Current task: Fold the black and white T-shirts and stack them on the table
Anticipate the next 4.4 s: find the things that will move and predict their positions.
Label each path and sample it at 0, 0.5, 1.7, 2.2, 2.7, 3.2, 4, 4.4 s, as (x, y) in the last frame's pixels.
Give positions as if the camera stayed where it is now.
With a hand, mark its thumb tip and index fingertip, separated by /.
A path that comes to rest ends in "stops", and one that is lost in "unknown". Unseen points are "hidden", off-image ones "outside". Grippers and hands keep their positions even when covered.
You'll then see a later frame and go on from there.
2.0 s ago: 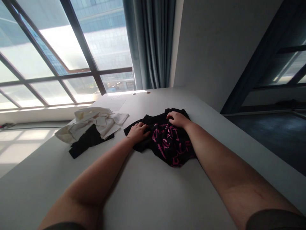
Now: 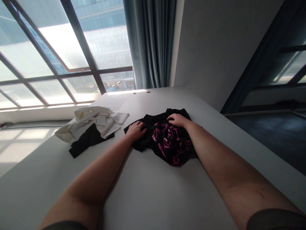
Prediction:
black T-shirt with pink lettering: (164, 135) (165, 136) (167, 135) (167, 135) (165, 133) (163, 131) (160, 123) (160, 123)
left hand: (146, 129)/(146, 127) (146, 130)/(146, 127) (171, 149)/(166, 142) (169, 160)/(164, 138) (167, 150)/(163, 133) (142, 128)/(140, 122) (150, 133)/(151, 122) (146, 125)/(148, 123)
right hand: (170, 122)/(167, 120) (170, 122)/(167, 120) (163, 123)/(170, 127) (164, 124)/(170, 127) (166, 125)/(167, 127) (159, 130)/(156, 124) (166, 117)/(167, 118) (166, 117)/(169, 119)

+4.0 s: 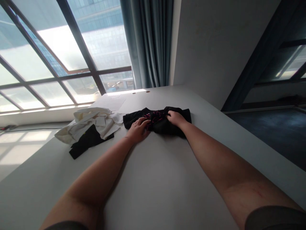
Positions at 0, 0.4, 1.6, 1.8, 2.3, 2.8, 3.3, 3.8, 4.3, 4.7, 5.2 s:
black T-shirt with pink lettering: (159, 122) (159, 122) (162, 124) (161, 124) (160, 125) (160, 129) (156, 129) (158, 127) (158, 141) (163, 165) (163, 165)
left hand: (149, 133)/(150, 122) (145, 125)/(147, 123) (154, 137)/(159, 131) (149, 130)/(153, 126) (138, 127)/(139, 129) (117, 132)/(119, 128) (133, 156)/(138, 147) (134, 145)/(137, 145) (107, 130)/(116, 137) (126, 134)/(130, 136) (140, 156)/(145, 144)
right hand: (166, 116)/(166, 117) (165, 116)/(168, 119) (175, 114)/(177, 117) (174, 110)/(174, 113) (188, 130)/(185, 132) (208, 116)/(205, 115) (174, 149)/(168, 142) (182, 131)/(181, 127) (202, 133)/(196, 133) (188, 139)/(187, 140) (185, 138)/(182, 131)

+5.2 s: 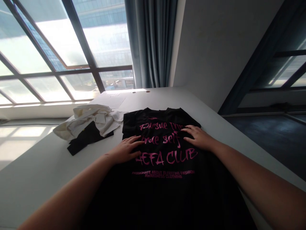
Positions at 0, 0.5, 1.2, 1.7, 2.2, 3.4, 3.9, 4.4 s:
black T-shirt with pink lettering: (163, 163) (162, 163) (162, 163) (163, 163) (163, 163) (165, 160) (176, 149) (175, 143)
left hand: (140, 153)/(145, 143) (133, 139)/(132, 132) (124, 131)/(122, 124) (112, 126)/(107, 121) (132, 140)/(134, 133) (142, 139)/(143, 131) (156, 126)/(153, 119) (154, 117)/(154, 114)
right hand: (184, 137)/(181, 131) (185, 135)/(185, 137) (200, 124)/(201, 123) (206, 126)/(204, 116) (221, 119)/(231, 111) (196, 124)/(199, 127) (197, 114)/(200, 115) (196, 110)/(199, 111)

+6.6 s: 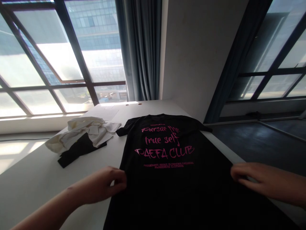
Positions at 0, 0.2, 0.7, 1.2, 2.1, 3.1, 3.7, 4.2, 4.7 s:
black T-shirt with pink lettering: (166, 162) (168, 161) (165, 157) (165, 158) (164, 158) (166, 157) (163, 155) stops
left hand: (125, 185)/(123, 191) (146, 155)/(146, 154) (149, 122)/(145, 120) (152, 118)/(148, 116) (147, 119)/(141, 117) (146, 117)/(141, 115) (134, 124)/(130, 121) (116, 125)/(113, 120) (116, 123)/(114, 122)
right hand: (235, 176)/(240, 178) (192, 152)/(187, 148) (162, 121)/(165, 119) (162, 118)/(165, 115) (171, 117)/(175, 115) (153, 116)/(156, 117) (153, 117)/(155, 115) (154, 118)/(155, 116) (137, 126)/(135, 123)

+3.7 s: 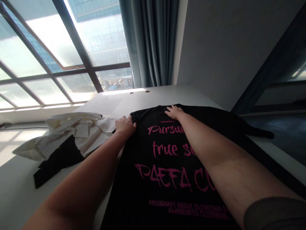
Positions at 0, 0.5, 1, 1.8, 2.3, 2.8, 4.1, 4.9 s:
left hand: (137, 122)/(131, 116) (112, 124)/(108, 115) (112, 120)/(111, 118) (107, 119)/(106, 115) (109, 118)/(104, 114) (112, 121)/(107, 118) (121, 111)/(119, 100) (148, 131)/(145, 123)
right hand: (165, 111)/(168, 107) (166, 112)/(167, 108) (141, 125)/(139, 119) (135, 117)/(137, 115) (133, 116)/(135, 112) (140, 114)/(142, 111) (142, 111)/(143, 110) (146, 117)/(147, 117)

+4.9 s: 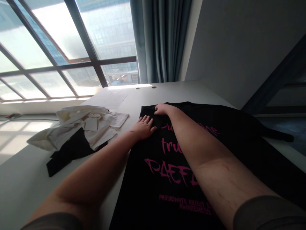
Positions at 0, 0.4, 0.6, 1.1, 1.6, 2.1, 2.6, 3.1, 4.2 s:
black T-shirt with pink lettering: (185, 165) (186, 164) (186, 163) (186, 166) (185, 164) (190, 167) (197, 170) (204, 182) (190, 167)
left hand: (157, 128)/(154, 120) (163, 133)/(158, 122) (163, 133)/(159, 122) (156, 145)/(151, 131) (158, 164)/(158, 146) (158, 168)/(163, 150) (157, 168)/(163, 152) (154, 164)/(160, 151) (148, 110)/(141, 109)
right hand: (154, 114)/(155, 113) (151, 109)/(149, 108) (149, 114)/(148, 109) (148, 111)/(151, 106) (147, 113)/(149, 108) (167, 114)/(168, 108) (231, 119)/(233, 115) unknown

